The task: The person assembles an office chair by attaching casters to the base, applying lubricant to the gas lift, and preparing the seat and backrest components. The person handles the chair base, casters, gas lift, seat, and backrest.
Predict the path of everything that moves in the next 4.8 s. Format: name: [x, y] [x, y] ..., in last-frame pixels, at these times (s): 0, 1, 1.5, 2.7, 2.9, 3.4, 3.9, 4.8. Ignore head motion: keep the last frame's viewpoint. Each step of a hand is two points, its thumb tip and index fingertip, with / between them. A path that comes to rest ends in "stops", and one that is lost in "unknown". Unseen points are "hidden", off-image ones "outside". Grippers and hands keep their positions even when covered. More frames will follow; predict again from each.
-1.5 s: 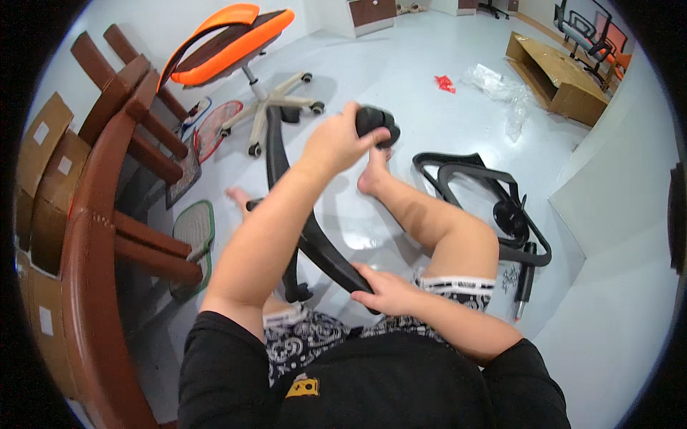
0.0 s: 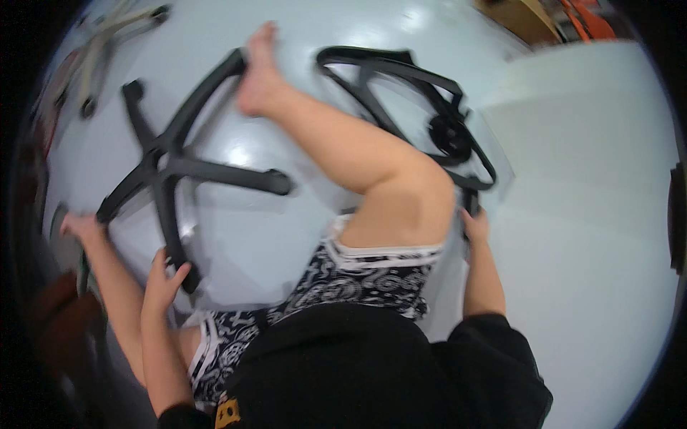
black five-star chair base with casters: [161, 161] [194, 146] [182, 158] stops
black gas lift cylinder: [470, 209] [82, 181] [79, 267] [68, 278] [68, 279] [53, 286] [173, 278] [112, 156]
left hand: [187, 267]/[169, 246] [226, 240]/[194, 211] [169, 248]/[121, 205] unknown
right hand: [464, 200]/[485, 194] [109, 110]/[120, 55] [106, 207]/[104, 160] [162, 214]/[151, 202] [171, 229]/[159, 219] [213, 230]/[201, 222] [197, 302]/[169, 237] [136, 133]/[141, 104]

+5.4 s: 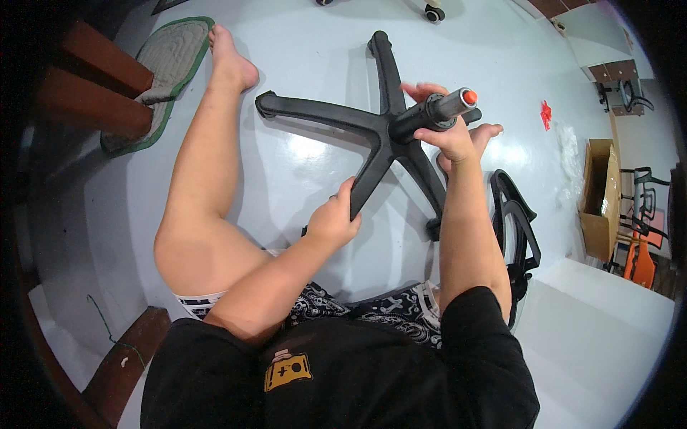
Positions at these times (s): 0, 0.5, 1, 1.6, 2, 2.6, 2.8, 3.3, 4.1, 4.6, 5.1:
black five-star chair base with casters: [395, 133] [390, 136] [387, 135] [387, 138] [367, 106] [400, 56] [449, 80] [576, 168] stops
black gas lift cylinder: [432, 114] [424, 117] [420, 115] [423, 117] [387, 72] [421, 20] [479, 53] [594, 168] stops
left hand: [356, 217]/[348, 180] [356, 216]/[350, 179] [356, 217]/[348, 179] [355, 220]/[347, 183] [343, 197]/[327, 160] [338, 196]/[326, 163] [343, 205]/[337, 179] [341, 214]/[340, 191] [333, 212]/[333, 194] [337, 29]/[333, 3] unknown
right hand: [413, 136]/[421, 83] [405, 138]/[415, 90] [400, 143]/[405, 106] [404, 143]/[410, 106] [366, 85]/[398, 67] [411, 33]/[438, 29] [470, 58]/[493, 62] [460, 150]/[459, 132] [488, 224]/[490, 222] [484, 235]/[506, 216] [483, 241]/[492, 227]

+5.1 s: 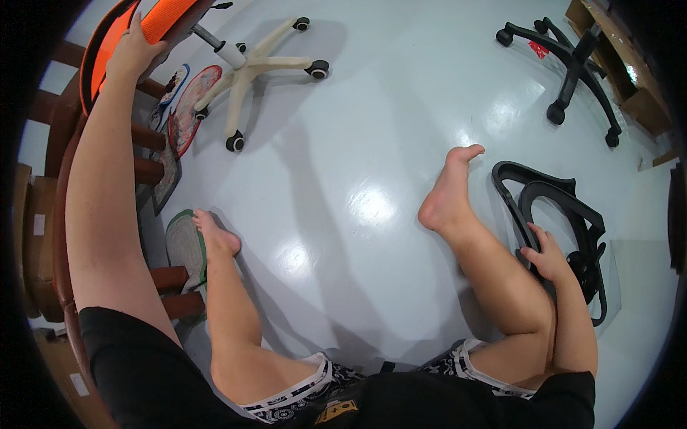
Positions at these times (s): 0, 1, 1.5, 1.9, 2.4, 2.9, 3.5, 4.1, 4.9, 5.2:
orange mesh backrest with black frame: [104, 43] [104, 43] [120, 21] [136, 5] [79, 91] [47, 305] [206, 334] [294, 201] [334, 222] [316, 262]
black plastic loop armrest: [562, 247] [562, 247] [562, 247] [562, 247] [562, 247] [569, 251] [564, 243] [589, 258] [546, 257] [370, 337]
left hand: [153, 36]/[140, 16] [126, 71]/[121, 53] [125, 29]/[101, 34] [98, 27]/[100, 25] unknown
right hand: [525, 252]/[531, 224] [525, 251]/[530, 227] [525, 250]/[531, 227] [525, 251]/[530, 227] [519, 241]/[526, 219] [518, 221]/[525, 203] [521, 220]/[524, 219] [531, 217]/[545, 201] [472, 278]/[467, 241] [371, 371]/[357, 372]

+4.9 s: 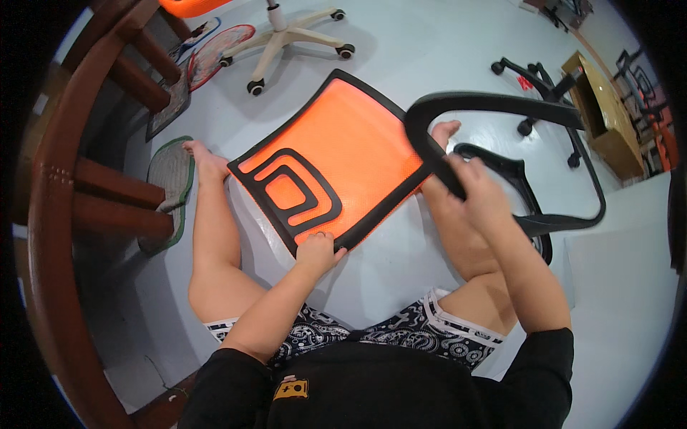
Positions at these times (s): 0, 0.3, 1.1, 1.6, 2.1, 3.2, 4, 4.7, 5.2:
orange mesh backrest with black frame: [333, 163] [327, 168] [327, 168] [327, 168] [327, 168] [349, 139] [452, 97] [462, 87] [487, 101]
black plastic loop armrest: [507, 159] [390, 197] [330, 162] [361, 142] [259, 243] [104, 290] [139, 280] [163, 306] [110, 335]
left hand: [345, 250]/[326, 238] [256, 188]/[320, 195] [271, 304]/[275, 282] [240, 220]/[263, 205] [128, 234]/[171, 234] [60, 293]/[85, 286] [100, 149]/[151, 146] [147, 209]/[187, 167] [67, 196]/[115, 177]
right hand: [451, 196]/[450, 161] [357, 276]/[344, 274] [410, 207]/[415, 181] [438, 247]/[461, 204] [345, 322]/[353, 323] [402, 158]/[417, 149] [601, 234]/[581, 198] [616, 250]/[601, 199] [624, 265]/[612, 216]

